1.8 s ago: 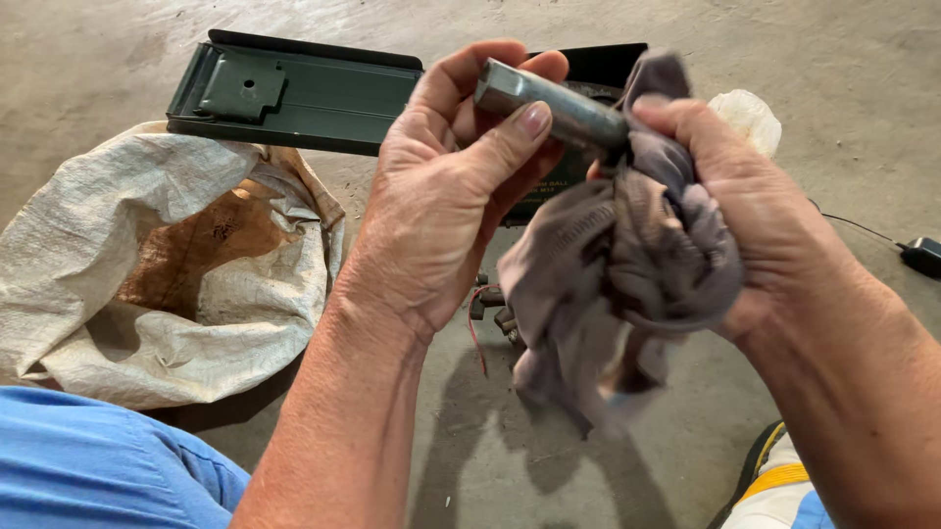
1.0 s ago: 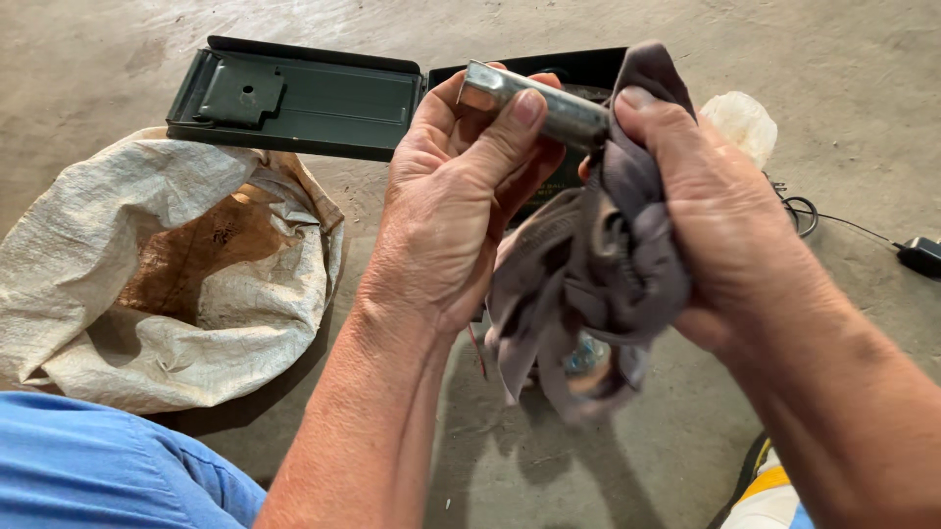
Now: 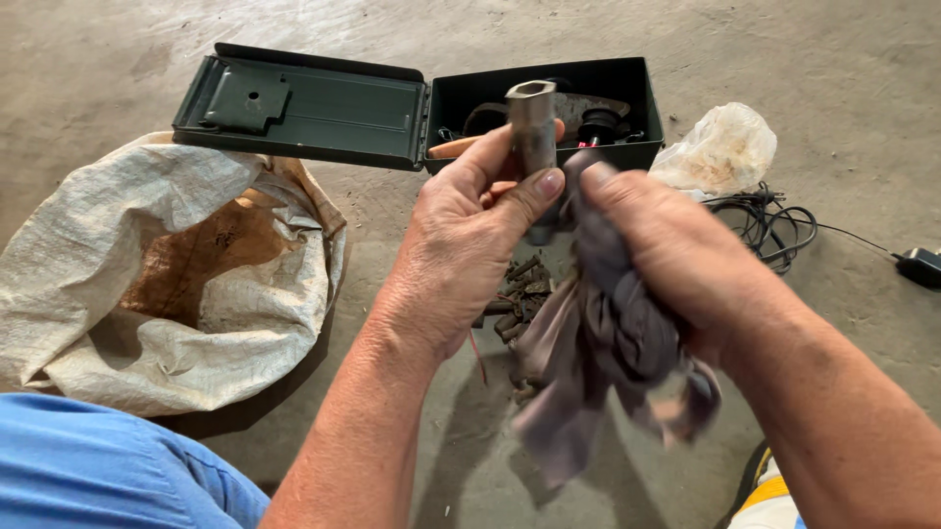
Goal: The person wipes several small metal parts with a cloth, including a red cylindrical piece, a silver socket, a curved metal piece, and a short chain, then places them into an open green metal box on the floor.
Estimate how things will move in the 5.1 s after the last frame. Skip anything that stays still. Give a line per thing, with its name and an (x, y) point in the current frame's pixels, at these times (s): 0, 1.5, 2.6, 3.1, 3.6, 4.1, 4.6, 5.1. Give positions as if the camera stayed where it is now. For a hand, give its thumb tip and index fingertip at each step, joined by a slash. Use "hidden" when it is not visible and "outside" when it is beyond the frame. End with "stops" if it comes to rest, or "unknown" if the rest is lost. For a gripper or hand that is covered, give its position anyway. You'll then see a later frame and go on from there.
gray-purple cloth: (615, 323) (617, 237) (650, 234) (555, 240) (618, 268) (609, 282) (638, 267) (643, 261)
silver socket: (535, 154) (538, 178) (549, 194) (523, 131) (573, 203) (562, 205) (569, 209) hidden
left hand: (561, 177)/(565, 132) (508, 141)/(550, 179) (524, 119)/(581, 171) (498, 140)/(534, 149) (559, 147)/(584, 184) (554, 139)/(561, 185) (559, 157)/(580, 207) (604, 136)/(602, 216)
right hand: (596, 163)/(569, 204) (627, 107)/(609, 97) (686, 100)/(624, 138) (521, 168)/(543, 161) (631, 117)/(606, 136) (591, 166)/(578, 170) (617, 156)/(596, 145) (626, 141)/(602, 154)

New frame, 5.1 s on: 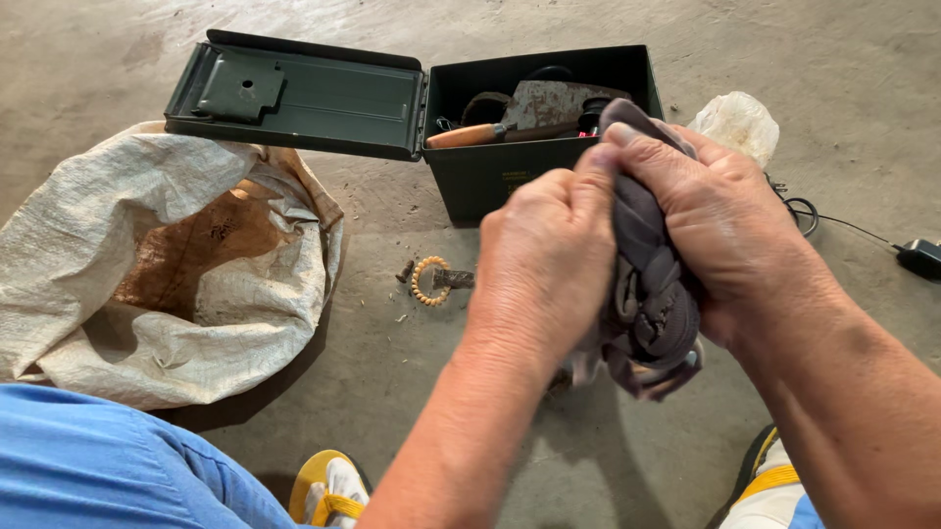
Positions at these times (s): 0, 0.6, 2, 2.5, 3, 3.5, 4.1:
gray-purple cloth: (647, 257) (589, 277) (614, 237) (640, 251) (648, 264) (601, 256) (598, 275)
silver socket: hidden hidden (552, 138) (551, 158) (550, 175) (550, 191) (558, 192)
left hand: (610, 129)/(606, 211) (485, 131)/(518, 139) (533, 106)/(505, 108) (619, 152)/(598, 179) (616, 161)/(596, 226) (525, 170)/(562, 206) (545, 195)/(575, 184)
right hand: (631, 135)/(607, 148) (570, 143)/(564, 158) (636, 115)/(625, 104) (637, 137)/(622, 139) (641, 134)/(622, 149) (599, 140)/(597, 129) (584, 174)/(593, 176)

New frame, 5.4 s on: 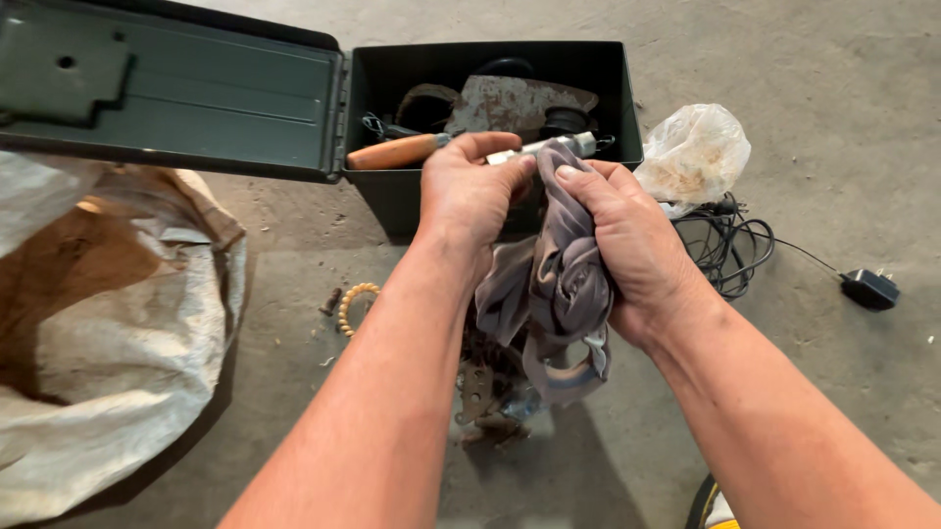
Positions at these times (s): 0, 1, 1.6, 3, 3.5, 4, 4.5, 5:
gray-purple cloth: (559, 272) (573, 240) (569, 243) (598, 280) (618, 307) (649, 359) (614, 349) (606, 344)
silver socket: (541, 150) (451, 71) (420, 98) (365, 105) stops
left hand: (537, 161)/(520, 138) (440, 110)/(437, 70) (399, 141)/(381, 100) (464, 149)/(458, 121) (468, 254)/(473, 283) (606, 316)/(611, 298) (484, 346)/(479, 307) (433, 319)/(439, 300)
right hand: (568, 165)/(561, 168) (574, 134)/(570, 134) (566, 138)/(559, 145) (605, 183)/(604, 194) (642, 207)/(607, 208) (665, 279)/(627, 294) (642, 261)/(617, 284) (634, 250)/(621, 274)

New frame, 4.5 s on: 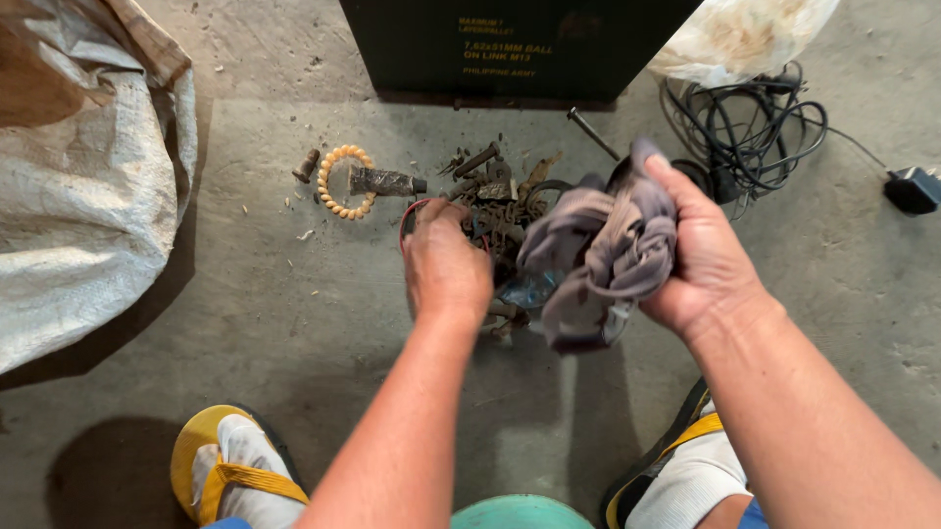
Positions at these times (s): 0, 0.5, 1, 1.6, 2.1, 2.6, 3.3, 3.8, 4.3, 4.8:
gray-purple cloth: (606, 247) (598, 243) (589, 246) (594, 246) (607, 221) (597, 180) (719, 131) (743, 92) (710, 141) (696, 110)
curved metal tube: hidden hidden hidden (443, 183) (482, 74) (678, 110) hidden hidden hidden hidden
left hand: (467, 246)/(463, 205) (413, 218)/(419, 198) (413, 235)/(419, 212) (441, 193)/(431, 194) (421, 75)/(437, 106) (561, 150)/(556, 149) (652, 192)/(661, 194) (656, 107)/(632, 103) (711, 147)/(652, 156) (799, 251)/(729, 253)
right hand: (648, 152)/(617, 177) (640, 140)/(623, 168) (628, 152)/(613, 177) (641, 155)/(616, 179) (666, 116)/(621, 131) (582, 99)/(634, 10) (779, 16)/(774, 3) outside outside (784, 16)/outside

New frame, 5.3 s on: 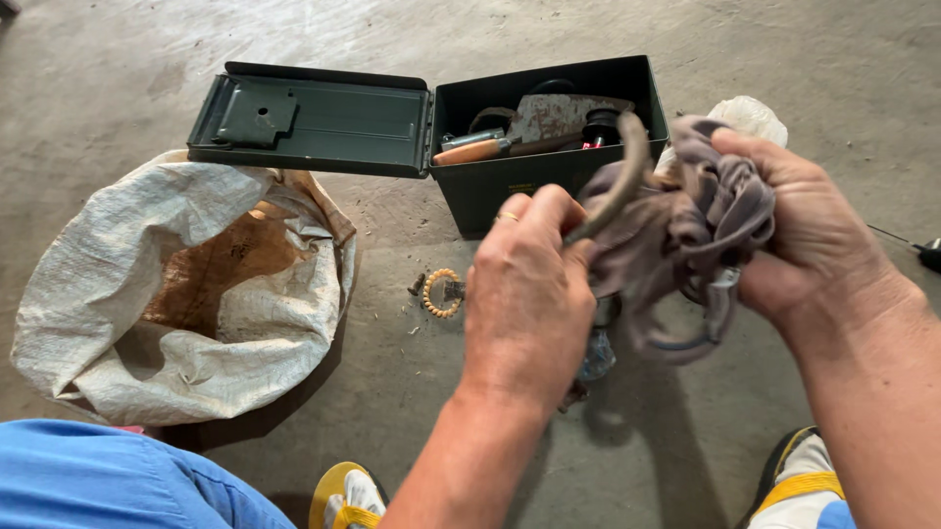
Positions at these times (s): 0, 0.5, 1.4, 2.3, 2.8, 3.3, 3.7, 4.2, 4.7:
gray-purple cloth: (691, 220) (650, 235) (596, 292) (642, 207) (574, 167) (607, 160) (678, 184) (589, 153) (608, 151)
curved metal tube: (615, 198) (610, 213) (500, 181) (595, 228) (614, 223) (636, 218) (654, 213) (595, 296) (593, 265)
left hand: (583, 240)/(574, 235) (589, 239)/(597, 221) (518, 191)/(523, 183) (594, 245)/(603, 209) (558, 231)/(561, 211) (588, 240)/(605, 215) (651, 257)/(646, 231) (560, 217)/(597, 220) (571, 224)/(613, 257)
right hand: (716, 115)/(687, 119) (629, 175)/(631, 159) (569, 245)/(559, 222) (633, 155)/(634, 114) (522, 193)/(581, 99) (582, 163)/(600, 102) (686, 123)/(657, 117) (544, 195)/(595, 73) (588, 148)/(602, 108)

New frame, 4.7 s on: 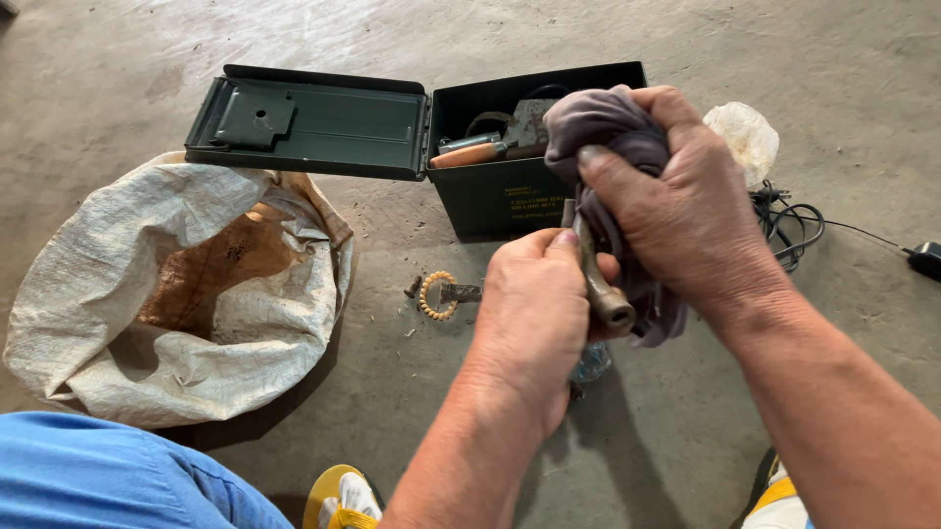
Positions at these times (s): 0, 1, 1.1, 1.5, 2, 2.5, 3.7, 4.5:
gray-purple cloth: (606, 154) (605, 180) (606, 179) (639, 186) (630, 196) (681, 188) (631, 191) (613, 221)
curved metal tube: (591, 264) (599, 240) (600, 238) (604, 228) (591, 232) (640, 213) (575, 227) (569, 227)
left hand: (569, 225)/(610, 256) (553, 209)/(560, 183) (555, 214)/(563, 195) (610, 251)/(598, 216) (591, 252)/(580, 233) (617, 236)/(636, 240) (557, 217)/(589, 240) (559, 201)/(525, 211)
right hand: (586, 151)/(600, 113) (568, 172)/(597, 118) (573, 169)/(604, 113) (625, 144)/(639, 116) (613, 171)/(637, 129) (735, 106)/(689, 118) (621, 174)/(601, 135) (596, 169)/(586, 150)

